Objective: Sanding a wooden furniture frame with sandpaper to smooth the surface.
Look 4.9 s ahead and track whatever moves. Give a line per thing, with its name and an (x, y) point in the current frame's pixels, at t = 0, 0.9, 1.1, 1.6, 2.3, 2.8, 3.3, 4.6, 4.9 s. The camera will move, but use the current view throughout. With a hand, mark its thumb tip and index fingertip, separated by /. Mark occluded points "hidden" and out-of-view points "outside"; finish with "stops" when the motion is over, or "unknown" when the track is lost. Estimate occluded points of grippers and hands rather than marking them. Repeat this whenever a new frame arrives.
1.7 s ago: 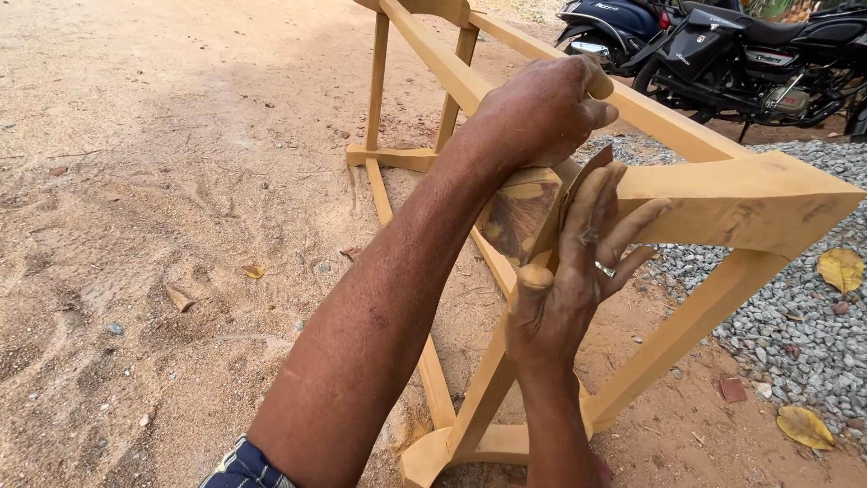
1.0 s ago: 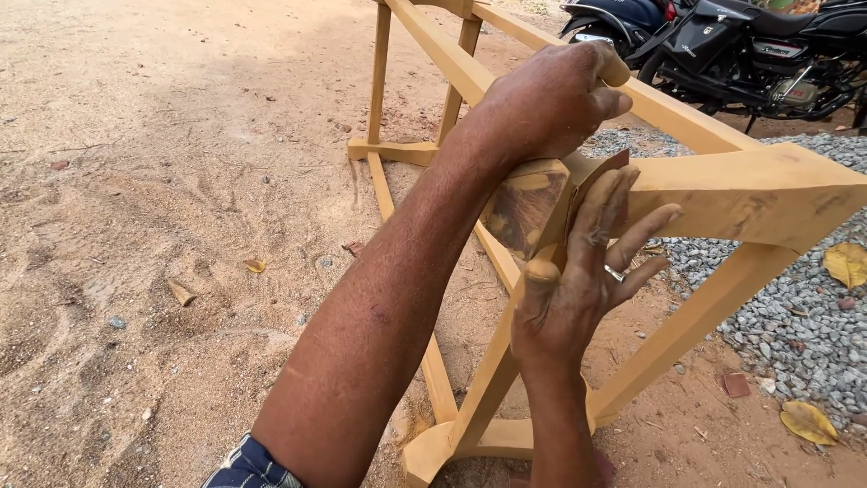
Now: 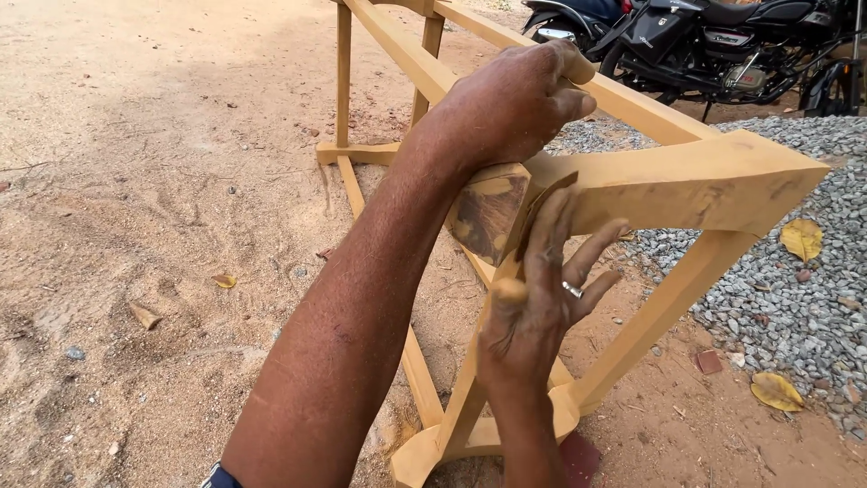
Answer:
small reddish-brown sandpaper piece: (545, 210) (538, 237) (587, 225) (553, 240) (576, 230) (582, 235) (667, 220) (557, 245) (555, 245)
left hand: (591, 100)/(579, 69) (603, 110)/(591, 76) (604, 117)/(593, 83) (612, 127)/(597, 89) (614, 131)/(597, 98) (614, 142)/(601, 105) (617, 148)/(599, 108) (611, 142)/(592, 101) (612, 138)/(589, 99)
right hand: (513, 282)/(556, 201) (517, 308)/(555, 229) (551, 281)/(591, 216) (524, 320)/(568, 235) (547, 307)/(586, 227) (571, 287)/(600, 217) (618, 263)/(642, 203) (520, 319)/(561, 238) (533, 324)/(562, 242)

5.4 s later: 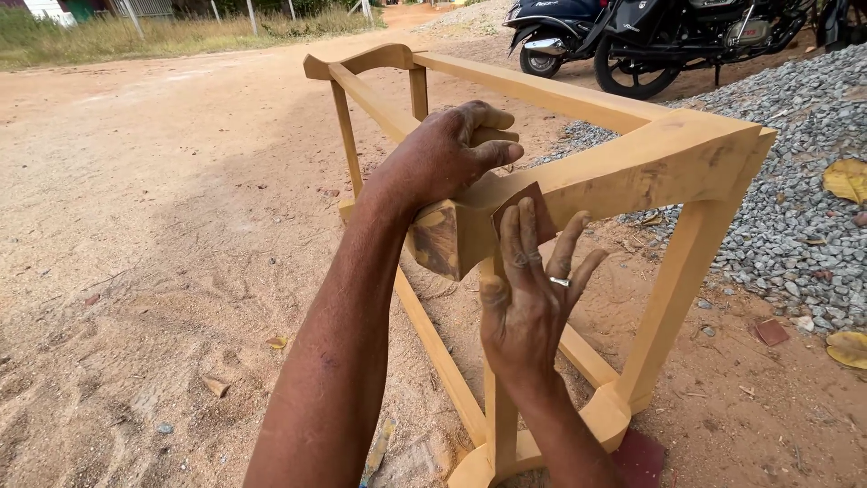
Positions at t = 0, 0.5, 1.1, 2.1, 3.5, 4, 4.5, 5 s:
small reddish-brown sandpaper piece: (523, 217) (494, 216) (484, 204) (474, 242) (508, 227) (552, 192) (596, 173) (569, 230)
left hand: (518, 152)/(504, 123) (512, 142)/(500, 118) (508, 140)/(497, 120) (507, 139)/(495, 117) (508, 134)/(496, 113) (507, 134)/(495, 115) (504, 128)/(493, 111) (486, 108)/(485, 102)
right hand: (476, 287)/(496, 220) (463, 283)/(480, 212) (442, 281)/(476, 202) (443, 313)/(486, 233) (474, 278)/(507, 215) (499, 255)/(542, 193) (537, 230)/(580, 167) (565, 249)/(578, 230)

